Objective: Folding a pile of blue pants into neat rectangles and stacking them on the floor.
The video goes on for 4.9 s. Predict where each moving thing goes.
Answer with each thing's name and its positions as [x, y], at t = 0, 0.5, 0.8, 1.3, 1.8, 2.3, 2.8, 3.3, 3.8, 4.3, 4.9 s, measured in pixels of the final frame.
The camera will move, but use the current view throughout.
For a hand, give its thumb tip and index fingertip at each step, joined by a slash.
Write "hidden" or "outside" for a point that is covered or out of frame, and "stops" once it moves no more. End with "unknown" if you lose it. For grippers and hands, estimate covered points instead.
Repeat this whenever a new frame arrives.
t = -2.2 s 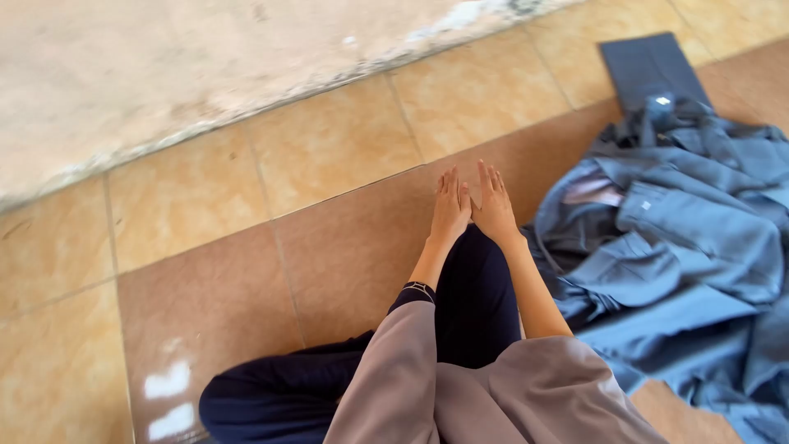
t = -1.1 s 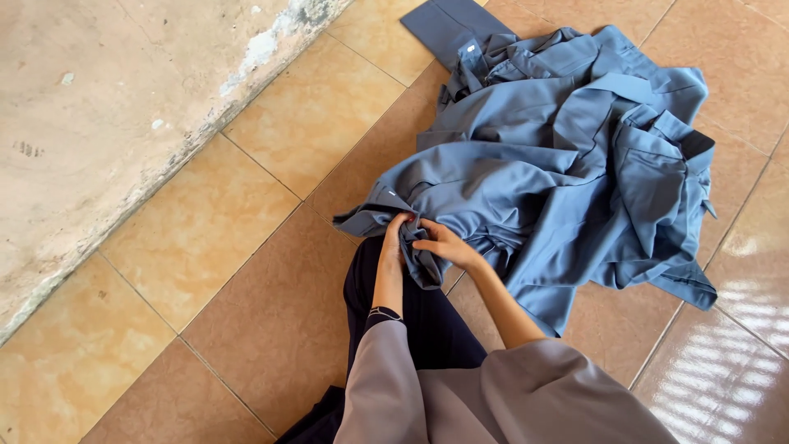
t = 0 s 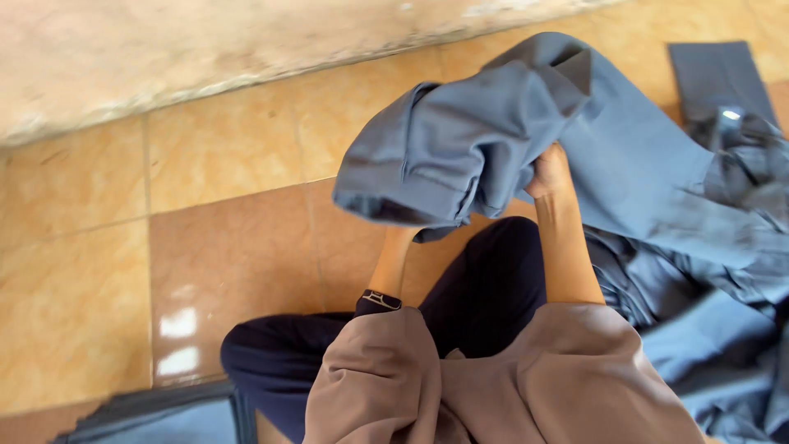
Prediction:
blue pants: [530, 130] [363, 188] [354, 195] [345, 199] [313, 211] [301, 216] [265, 222] [256, 223] [270, 211] [265, 223] [299, 216]
left hand: [456, 233]/[446, 222] [374, 253]/[356, 245] [377, 255]/[352, 250] [367, 249]/[340, 244] [249, 275]/[245, 242] [238, 266]/[228, 240] [271, 244]/[254, 203] [257, 243]/[276, 208] [273, 252]/[272, 223] [164, 233]/[135, 227] [133, 227]/[110, 220]
right hand: [502, 156]/[511, 138] [341, 242]/[349, 218] [333, 283]/[339, 212] [341, 228]/[344, 223] [375, 200]/[372, 181] [355, 258]/[347, 218] [331, 237]/[301, 222] [313, 215]/[305, 211] [329, 239]/[305, 218] [372, 224]/[352, 193] [413, 164]/[402, 159]

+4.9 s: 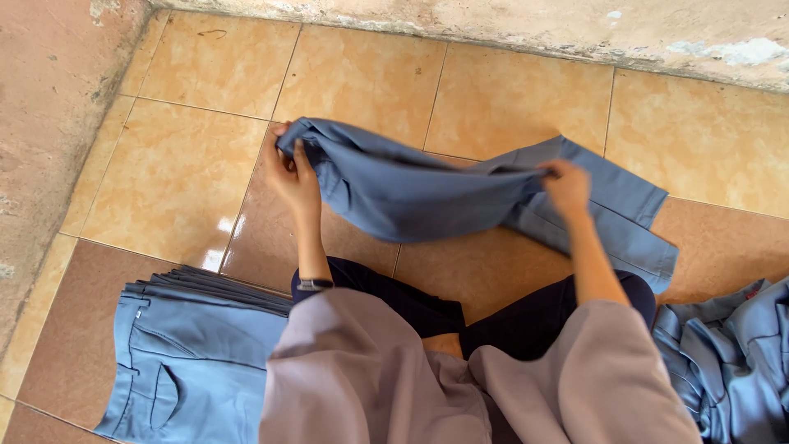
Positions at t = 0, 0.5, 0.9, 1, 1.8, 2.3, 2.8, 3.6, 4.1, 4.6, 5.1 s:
blue pants: [462, 195] [468, 110] [471, 173] [468, 171] [386, 173] [371, 148] [387, 163] [391, 166] [391, 166] [398, 169] [409, 172]
left hand: [294, 140]/[281, 126] [274, 156]/[269, 153] [383, 219]/[376, 193] [438, 239]/[437, 201] [346, 222]/[340, 193] [383, 198]/[380, 168] [388, 216]/[396, 203] [410, 217]/[409, 214] [412, 225]/[410, 222] [420, 225]/[424, 218] [473, 224]/[472, 219]
right hand: [548, 178]/[539, 168] [637, 190]/[634, 164] [532, 229]/[529, 223] [528, 233]/[528, 221] [566, 216]/[561, 212] [605, 108]/[597, 83] [588, 236]/[582, 212] [597, 218]/[603, 217] [597, 220]/[609, 222] [609, 198]/[626, 216] [557, 201]/[571, 186]

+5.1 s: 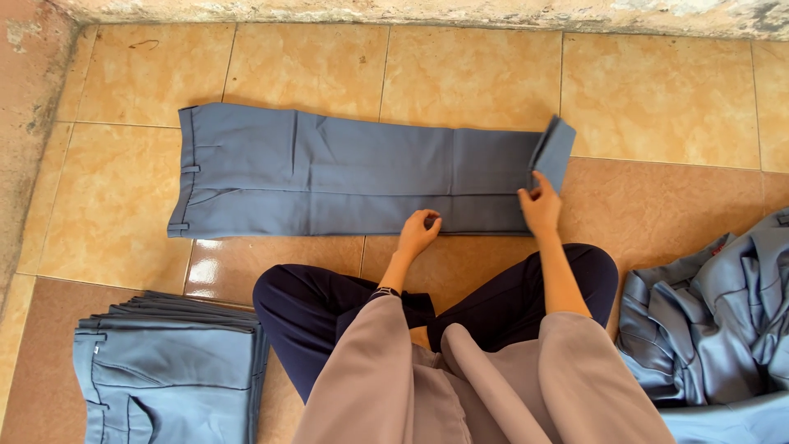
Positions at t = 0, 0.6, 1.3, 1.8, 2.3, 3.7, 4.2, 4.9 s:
blue pants: [370, 175] [345, 174] [335, 175] [373, 181] [364, 180] [426, 179] [410, 180] [391, 181]
left hand: [440, 222]/[439, 217] [458, 212]/[456, 208] [409, 216]/[406, 214] [456, 223]/[453, 219] [393, 209]/[392, 208] [438, 233]/[432, 216] [472, 192]/[476, 191] [372, 203]/[369, 188]
right hand: [521, 192]/[533, 175] [474, 223]/[471, 212] [489, 208]/[506, 193] [543, 201]/[547, 194] [497, 205]/[506, 187] [564, 184]/[564, 175] [488, 195]/[489, 183] [478, 209]/[495, 195]

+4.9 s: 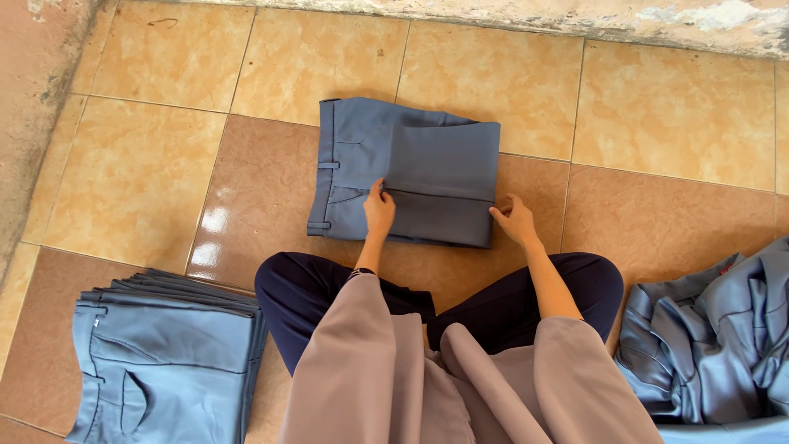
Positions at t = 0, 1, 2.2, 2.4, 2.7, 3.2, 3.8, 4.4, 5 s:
blue pants: [404, 175] [451, 177] [497, 125] [479, 90] [460, 164] [456, 195] [452, 195] [443, 197] [464, 188]
left hand: [384, 195]/[382, 180] [426, 198]/[426, 173] [404, 221]/[401, 210] [391, 208]/[387, 200] [385, 212]/[376, 205] [401, 211]/[380, 206] [399, 188]/[383, 186] [379, 196]/[363, 191] [404, 172]/[390, 158]
right hand: [490, 209]/[508, 196] [521, 201]/[542, 184] [535, 111]/[525, 94] [490, 155]/[472, 137] [472, 238]/[446, 224] [506, 199]/[524, 184] [507, 200]/[526, 182] [497, 201]/[525, 188] [530, 199]/[538, 187]

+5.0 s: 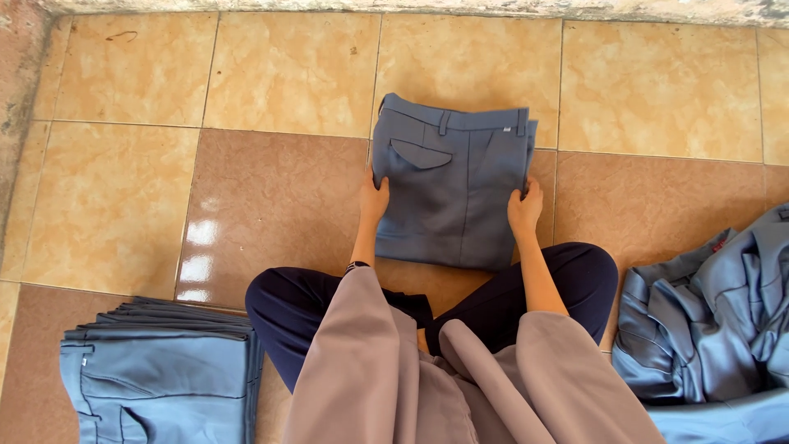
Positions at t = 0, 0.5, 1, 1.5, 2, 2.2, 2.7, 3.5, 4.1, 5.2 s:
blue pants: [450, 185] [449, 192] [450, 198] [303, 228] [200, 434] [207, 426] [176, 431] stops
left hand: [387, 175]/[371, 162] [399, 189]/[387, 200] [396, 194]/[389, 198] [226, 294]/[237, 295] outside outside outside outside [199, 354]/[166, 366] [623, 297]/[621, 260]
right hand: [518, 190]/[525, 177] [491, 188]/[499, 195] [495, 182]/[498, 187] [357, 198]/[368, 192] [194, 385]/[194, 366] [210, 383]/[210, 357] outside [208, 401]/[192, 367] [198, 360]/[175, 326] [634, 286]/[685, 283]

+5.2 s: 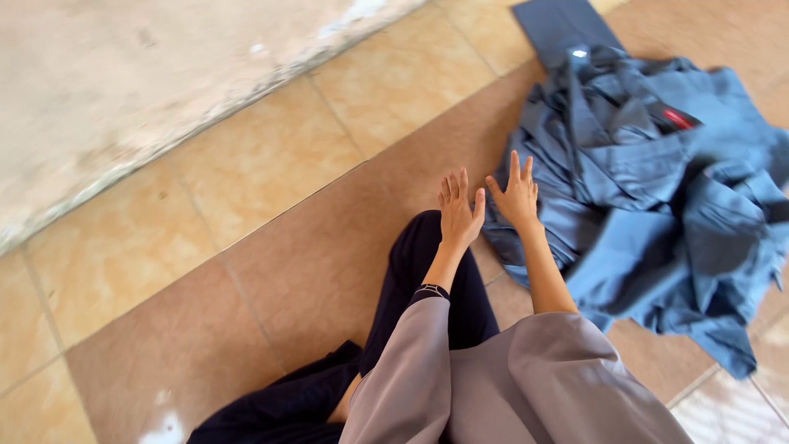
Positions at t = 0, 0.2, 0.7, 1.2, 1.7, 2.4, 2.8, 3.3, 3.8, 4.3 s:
blue pants: [598, 148] [598, 148] [617, 149] [595, 157] [589, 150] [564, 163] [479, 138] [340, 196] [327, 201] [330, 202]
left hand: [481, 191]/[462, 168] [509, 205]/[496, 177] [495, 177]/[495, 182] [494, 214]/[491, 199] [498, 181]/[472, 171] [499, 213]/[488, 197] [424, 208]/[419, 221] [327, 303]/[318, 306] [336, 297]/[324, 295] [262, 297]/[258, 322]
right hand: [487, 179]/[515, 151] [518, 205]/[560, 181] [521, 196]/[517, 193] [536, 184]/[545, 175] [535, 181]/[539, 182] [526, 198]/[552, 183] [458, 161]/[454, 155] [331, 260]/[327, 251] [299, 286]/[295, 254] [351, 234]/[349, 225]

